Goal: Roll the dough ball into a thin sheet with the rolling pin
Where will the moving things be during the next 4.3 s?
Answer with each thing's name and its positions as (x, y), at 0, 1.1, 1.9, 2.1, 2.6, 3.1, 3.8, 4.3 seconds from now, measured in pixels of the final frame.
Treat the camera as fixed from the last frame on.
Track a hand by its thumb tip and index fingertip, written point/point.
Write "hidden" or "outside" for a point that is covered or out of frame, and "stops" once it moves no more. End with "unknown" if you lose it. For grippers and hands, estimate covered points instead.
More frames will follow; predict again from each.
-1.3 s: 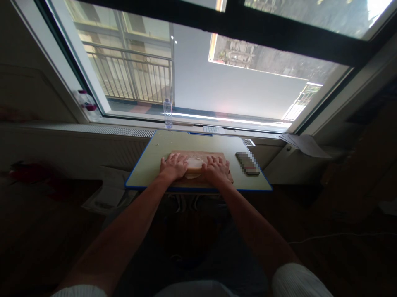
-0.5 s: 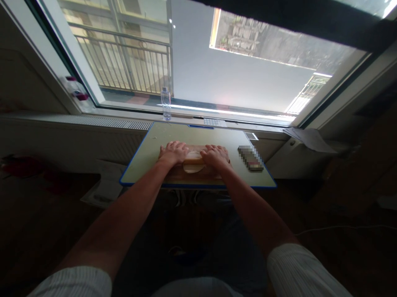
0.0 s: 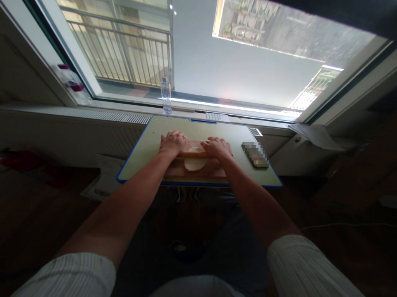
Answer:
wooden rolling pin: (195, 155) (195, 151) (195, 156) (196, 155) (196, 153) (196, 150) (195, 146) (196, 146)
left hand: (185, 137)/(185, 138) (184, 130)/(181, 131) (184, 138)/(183, 141) (185, 144)/(183, 145) (187, 141)/(186, 142) (188, 137)/(185, 137) (185, 130)/(182, 130) (186, 129)/(182, 130)
right hand: (203, 142)/(207, 140) (206, 135)/(209, 138) (207, 145)/(210, 145) (207, 150)/(207, 148) (204, 143)/(208, 144) (201, 139)/(207, 142) (203, 133)/(209, 135) (206, 132)/(211, 137)

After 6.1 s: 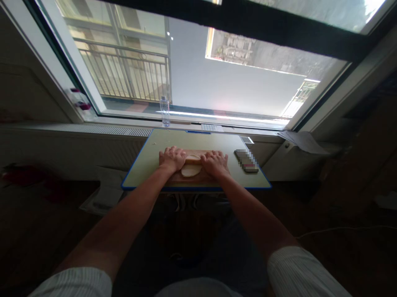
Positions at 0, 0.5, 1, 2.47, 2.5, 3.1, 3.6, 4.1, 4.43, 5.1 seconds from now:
left hand: (183, 152)/(182, 153) (183, 158)/(181, 154) (182, 158)/(180, 153) (194, 147)/(193, 142) (194, 146)/(192, 142) (192, 146)/(188, 144) (192, 149)/(188, 145) (190, 151)/(186, 148) (188, 153)/(185, 149) (188, 157)/(187, 147)
right hand: (203, 155)/(206, 156) (203, 160)/(209, 157) (200, 157)/(205, 151) (203, 147)/(208, 147) (203, 147)/(208, 147) (203, 149)/(208, 149) (202, 152)/(206, 152) (202, 154)/(207, 149) (202, 155)/(208, 150) (199, 156)/(207, 153)

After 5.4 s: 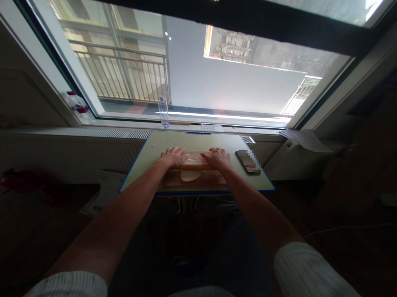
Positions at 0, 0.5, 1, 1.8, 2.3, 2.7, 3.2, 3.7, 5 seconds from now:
wooden rolling pin: (194, 167) (194, 169) (194, 172) (194, 176) (194, 173) (194, 171) (194, 170) (194, 169) (194, 166)
left hand: (189, 155)/(184, 149) (189, 155)/(184, 151) (186, 161)/(184, 156) (184, 168)/(183, 161) (185, 163)/(184, 158) (186, 160)/(184, 155) (186, 159)/(184, 155) (188, 157)/(184, 152) (188, 152)/(185, 150)
right hand: (202, 153)/(209, 152) (203, 157)/(209, 154) (205, 164)/(207, 159) (205, 169)/(209, 162) (205, 166)/(209, 158) (205, 163)/(209, 157) (204, 162)/(208, 156) (204, 161)/(208, 155) (203, 155)/(209, 152)

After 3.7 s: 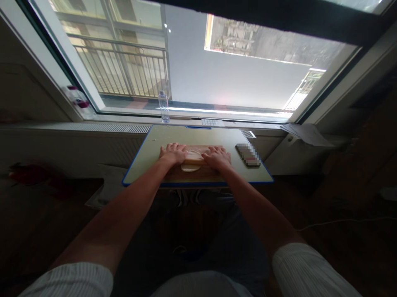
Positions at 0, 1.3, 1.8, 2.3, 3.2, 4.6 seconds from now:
wooden rolling pin: (194, 162) (194, 159) (195, 157) (196, 155) (195, 154) (195, 157)
left hand: (188, 150)/(184, 146) (188, 146)/(185, 144) (186, 141)/(183, 141) (187, 138)/(183, 138) (185, 134)/(182, 135) (185, 141)/(182, 142)
right hand: (204, 154)/(208, 149) (203, 148)/(209, 145) (204, 146)/(211, 142) (206, 143)/(212, 140) (207, 141)/(211, 138) (206, 146)/(211, 143)

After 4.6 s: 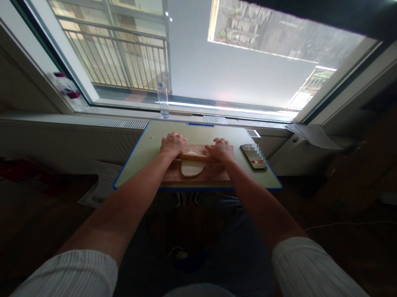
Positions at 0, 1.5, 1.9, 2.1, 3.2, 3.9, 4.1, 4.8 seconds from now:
wooden rolling pin: (196, 158) (195, 165) (196, 171) (196, 171) (195, 165) (195, 163) (195, 161) (196, 158)
left hand: (186, 139)/(183, 141) (185, 151)/(183, 147) (182, 161)/(180, 154) (182, 163)/(180, 155) (185, 153)/(183, 148) (186, 149)/(184, 145) (186, 148)/(185, 145) (187, 143)/(184, 139)
right hand: (208, 146)/(214, 142) (209, 156)/(212, 148) (209, 163)/(212, 157) (209, 165)/(213, 158) (209, 158)/(210, 155) (207, 153)/(210, 148) (206, 152)/(210, 147) (206, 147)/(213, 142)

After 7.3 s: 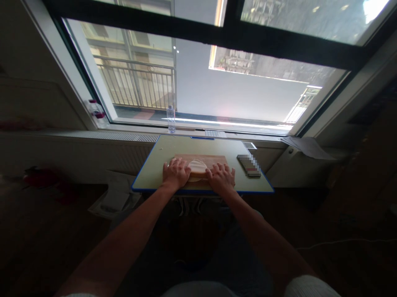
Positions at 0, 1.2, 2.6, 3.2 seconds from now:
wooden rolling pin: (198, 175) (198, 170) (198, 163) (198, 164)
left hand: (188, 166)/(187, 163) (190, 160)/(188, 156) (188, 147)/(187, 148) (189, 151)/(187, 152)
right hand: (207, 169)/(213, 166) (207, 163)/(210, 160) (210, 152)/(214, 150) (209, 154)/(214, 153)

